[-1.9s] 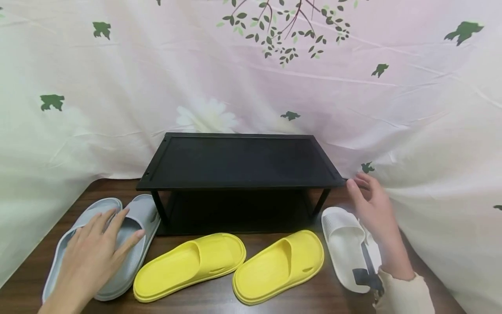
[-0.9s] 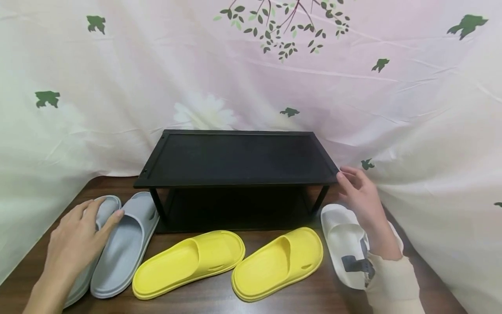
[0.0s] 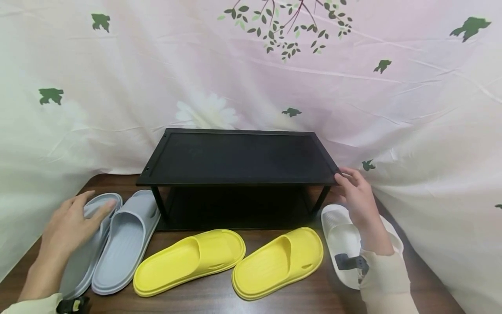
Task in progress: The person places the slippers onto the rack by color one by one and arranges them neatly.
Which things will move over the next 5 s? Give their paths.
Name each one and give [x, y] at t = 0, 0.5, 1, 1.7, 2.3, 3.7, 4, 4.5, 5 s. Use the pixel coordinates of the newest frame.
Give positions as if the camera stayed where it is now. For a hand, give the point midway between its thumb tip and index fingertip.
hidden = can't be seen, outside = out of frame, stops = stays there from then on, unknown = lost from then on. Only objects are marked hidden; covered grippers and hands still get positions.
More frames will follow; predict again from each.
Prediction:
gray slipper: [85, 244] [85, 244] [83, 243] [83, 241] [82, 234] [86, 213] [91, 209] [94, 202] [99, 195]
left hand: [98, 196] [92, 203] [90, 213] [86, 212] [82, 206] [76, 190] [80, 185] [85, 176] [90, 166]

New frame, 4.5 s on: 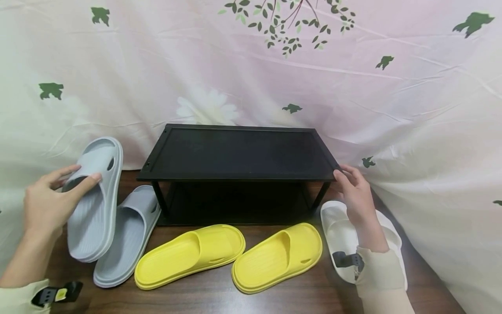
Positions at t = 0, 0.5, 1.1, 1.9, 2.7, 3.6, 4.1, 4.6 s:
gray slipper: [95, 197] [100, 190] [112, 179] [127, 169] [149, 158] [168, 153] [179, 150] [185, 149]
left hand: [86, 172] [91, 162] [106, 150] [127, 135] [152, 124] [179, 119] [187, 117] [193, 118]

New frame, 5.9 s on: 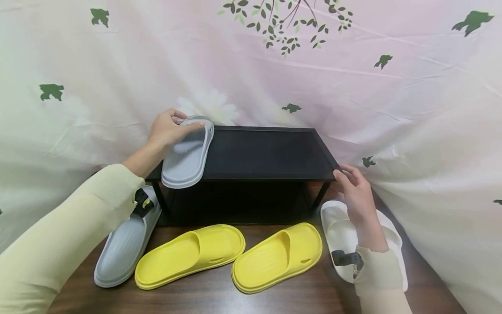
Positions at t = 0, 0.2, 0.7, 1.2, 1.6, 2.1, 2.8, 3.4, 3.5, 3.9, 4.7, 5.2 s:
gray slipper: [128, 236] [128, 236] [128, 236] [128, 236] [128, 236] [128, 236] [128, 236] [128, 234] [128, 233] [123, 234] [111, 217] [104, 209]
left hand: [196, 120] [189, 117] [175, 119] [158, 131] [146, 143] [138, 160] [142, 190] [138, 205] [137, 205] [134, 204] [114, 188] [103, 180]

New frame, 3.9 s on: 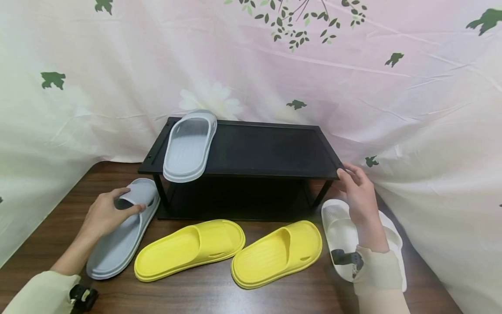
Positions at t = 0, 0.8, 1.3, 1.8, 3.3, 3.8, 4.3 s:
gray slipper: [123, 228] [111, 211] [104, 202] [102, 192] [128, 175] [145, 172] [163, 166]
left hand: [135, 198] [115, 181] [104, 172] [98, 164] [124, 150] [139, 149] [163, 142]

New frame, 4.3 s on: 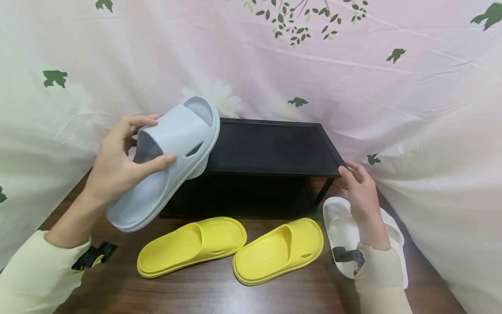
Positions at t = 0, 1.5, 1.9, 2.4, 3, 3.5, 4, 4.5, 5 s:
gray slipper: [165, 162] [209, 149] [218, 143] [223, 140] [231, 135] [237, 138] [238, 140] stops
left hand: [164, 139] [218, 113] [226, 107] [231, 103] [234, 99] [240, 105] [241, 105] [244, 111] [244, 106]

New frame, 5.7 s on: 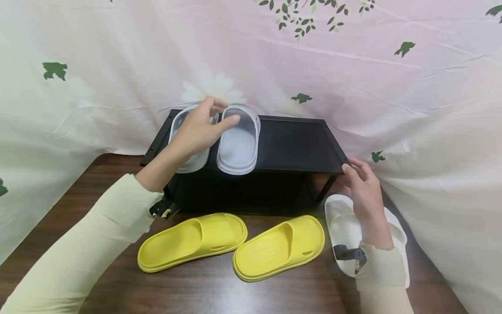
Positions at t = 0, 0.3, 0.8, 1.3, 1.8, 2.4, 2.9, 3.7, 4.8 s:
yellow slipper: [192, 242] [192, 242] [192, 242] [192, 242] [192, 242] [193, 242] [194, 241] [199, 236] [227, 231]
left hand: [235, 112] [231, 127] [234, 176] [216, 207] [207, 221] [203, 230] [206, 231] [208, 226] [234, 220]

